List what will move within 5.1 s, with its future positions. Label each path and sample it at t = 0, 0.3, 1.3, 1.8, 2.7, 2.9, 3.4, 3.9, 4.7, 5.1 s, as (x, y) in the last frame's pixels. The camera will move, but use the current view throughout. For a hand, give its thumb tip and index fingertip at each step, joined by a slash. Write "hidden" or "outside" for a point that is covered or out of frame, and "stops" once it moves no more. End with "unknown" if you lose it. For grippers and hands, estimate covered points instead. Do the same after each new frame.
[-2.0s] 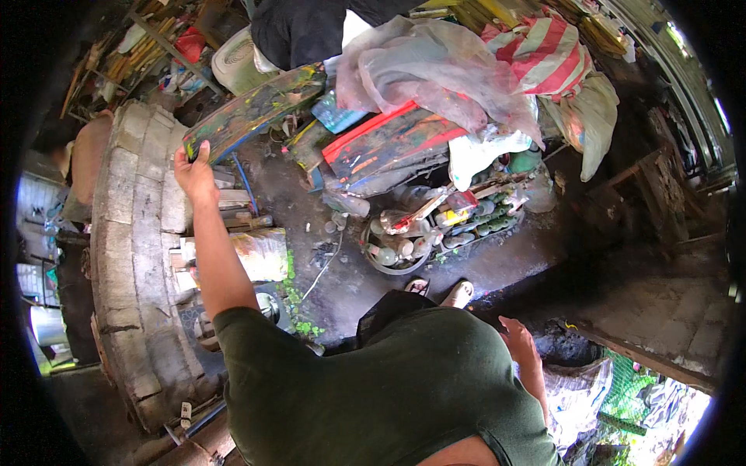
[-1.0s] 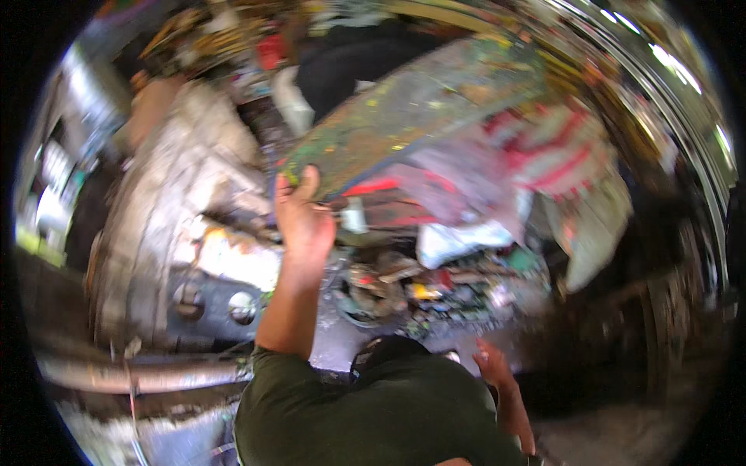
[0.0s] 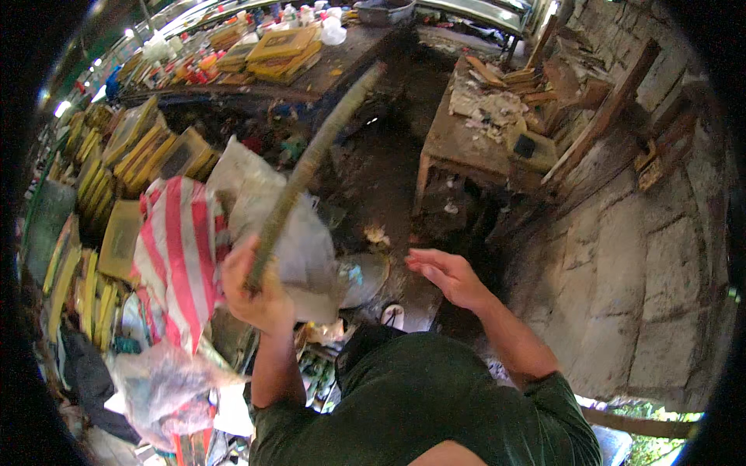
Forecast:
long paint-stained squeegee: (305, 169) (428, 138) (487, 90) (493, 67) (477, 65) (497, 76) (524, 54) (509, 29) outside outside
left hand: (272, 254)/(251, 247) (400, 224)/(409, 207) (402, 73)/(407, 71) (363, 65)/(368, 63) (417, 38)/(422, 35) (432, 38)/(437, 38) (452, 41)/(453, 41) (436, 32)/(436, 30) (409, 26)/(410, 27) (379, 21)/(378, 22)
right hand: (420, 271)/(411, 251) (430, 138)/(429, 133) (486, 104)/(488, 103) (476, 78)/(485, 78) (483, 72)/(488, 68) (491, 82)/(499, 82) (511, 58)/(518, 59) (503, 32)/(509, 34) (454, 4)/(455, 2) outside

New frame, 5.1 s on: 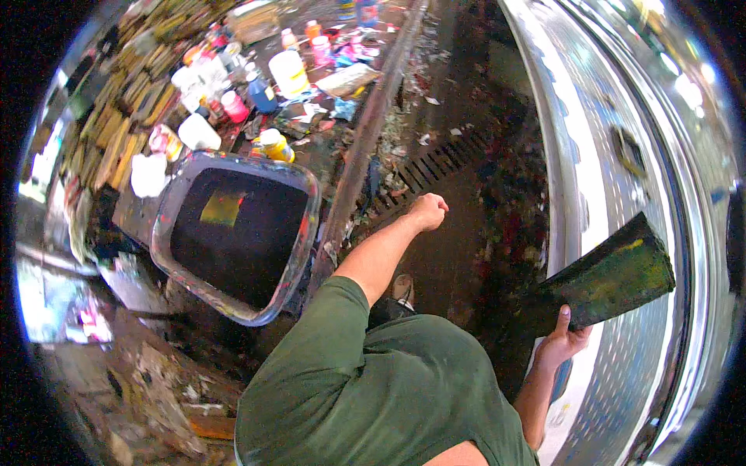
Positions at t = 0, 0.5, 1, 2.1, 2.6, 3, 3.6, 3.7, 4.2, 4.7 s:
long paint-stained squeegee: (604, 283) (569, 137) (505, 36) (463, 5) outside outside outside outside outside outside
left hand: (442, 211)/(446, 209) (440, 142)/(439, 134) (485, 79)/(473, 40) (453, 19)/(451, 7) (452, 6)/(447, 0) outside outside outside outside outside
right hand: (565, 307)/(579, 300) (554, 164)/(566, 157) (499, 57)/(502, 52) outside/(468, 0) outside outside outside outside outside outside

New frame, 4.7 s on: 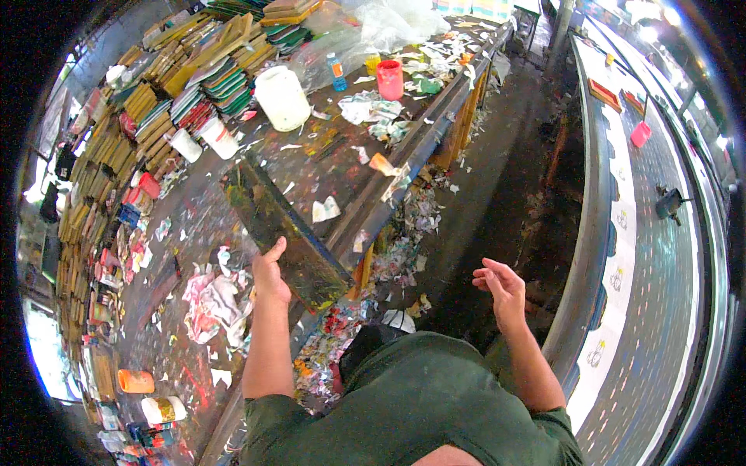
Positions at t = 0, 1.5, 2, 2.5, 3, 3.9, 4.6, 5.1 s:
long paint-stained squeegee: (283, 233) (280, 203) (280, 203) (280, 203) (280, 203) (280, 203) hidden hidden
clear plastic bag: (361, 35) (361, 35) (361, 35) (368, 32) (332, 45) outside outside hidden
left hand: (282, 236)/(281, 231) (453, 73)/(456, 70) (468, 57)/(468, 50) (421, 40)/(416, 18) (366, 20)/(352, 21) outside (432, 3)/(421, 5) (502, 27)/(498, 25)
right hand: (487, 270)/(482, 259) (520, 95)/(515, 91) (536, 83)/(533, 81) (533, 63)/(531, 60) (527, 62)/(523, 59) (521, 60)/(517, 57) (529, 64)/(525, 62) (547, 48)/(545, 44)

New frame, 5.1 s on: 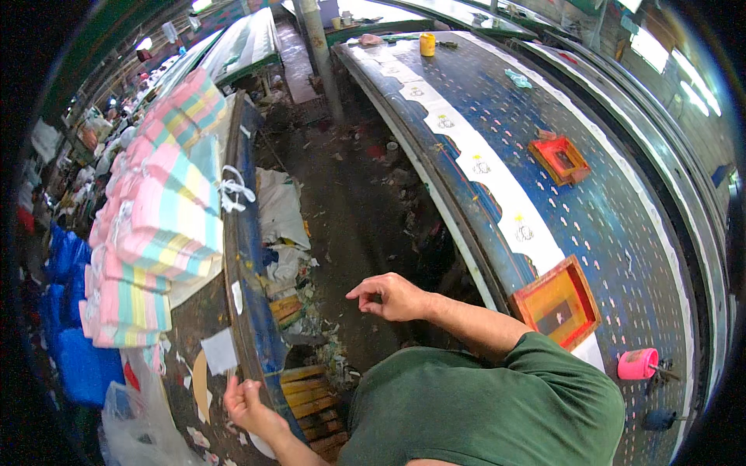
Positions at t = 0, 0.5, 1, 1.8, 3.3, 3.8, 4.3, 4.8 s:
left hand: (245, 383)/(233, 377) (263, 225)/(263, 220) (278, 127)/(275, 116) (265, 87)/(256, 79) (226, 94)/(212, 97) (185, 115)/(174, 120) (156, 133)/(149, 138) (133, 154)/(124, 156)
right hand: (367, 309)/(349, 297) (363, 205)/(356, 197) (361, 123)/(356, 119) (300, 70)/(295, 60) (228, 84)/(222, 84) (191, 107)/(186, 108) (159, 129)/(156, 130) (143, 138)/(139, 139)

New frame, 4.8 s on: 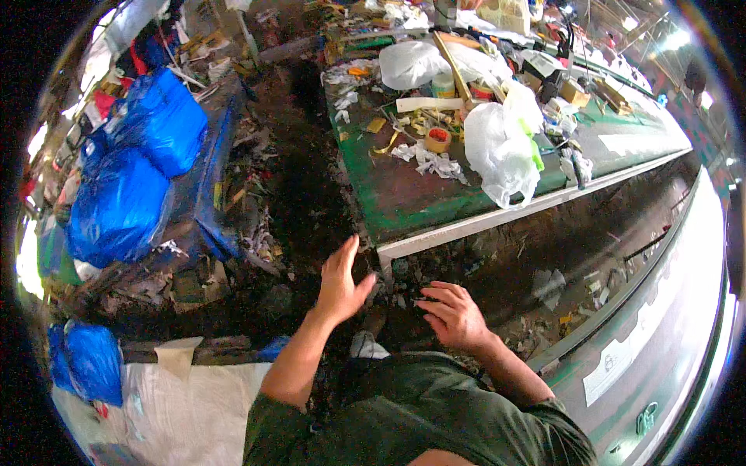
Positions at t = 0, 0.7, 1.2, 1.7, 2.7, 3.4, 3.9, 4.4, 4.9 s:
small squeegee with wooden handle: (375, 125) (375, 130) (413, 122) (536, 447) hidden hidden hidden hidden hidden
left hand: (370, 277)/(353, 237) (384, 146)/(368, 129) (392, 119)/(418, 124) (532, 418)/(541, 429) outside unknown
right hand: (429, 318)/(422, 302) (452, 336)/(455, 317) (451, 366)/(455, 357) outside outside unknown

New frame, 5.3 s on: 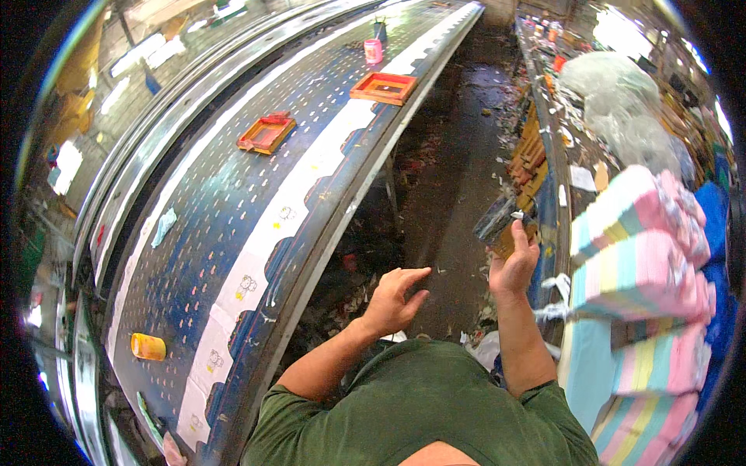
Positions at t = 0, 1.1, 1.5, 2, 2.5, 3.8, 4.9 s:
small squeegee with wooden handle: (504, 227) (489, 94) (457, 86) (450, 76) (480, 73) (544, 73) (490, 82)
red plastic ink jar: (558, 63) (558, 63) (558, 63) (558, 63) (558, 63) (557, 61) (537, 29)
left hand: (424, 296)/(427, 270) (454, 104)/(451, 110) (438, 100)/(437, 106) (426, 89)/(427, 91) (451, 67)/(449, 69) (554, 79)/(560, 73) (540, 53)/(553, 37)
right hand: (515, 222)/(515, 213) (494, 91)/(492, 91) (461, 86)/(458, 85) (453, 79)/(452, 76) (482, 75)/(485, 75) (542, 73)/(545, 74) (488, 81)/(485, 80)

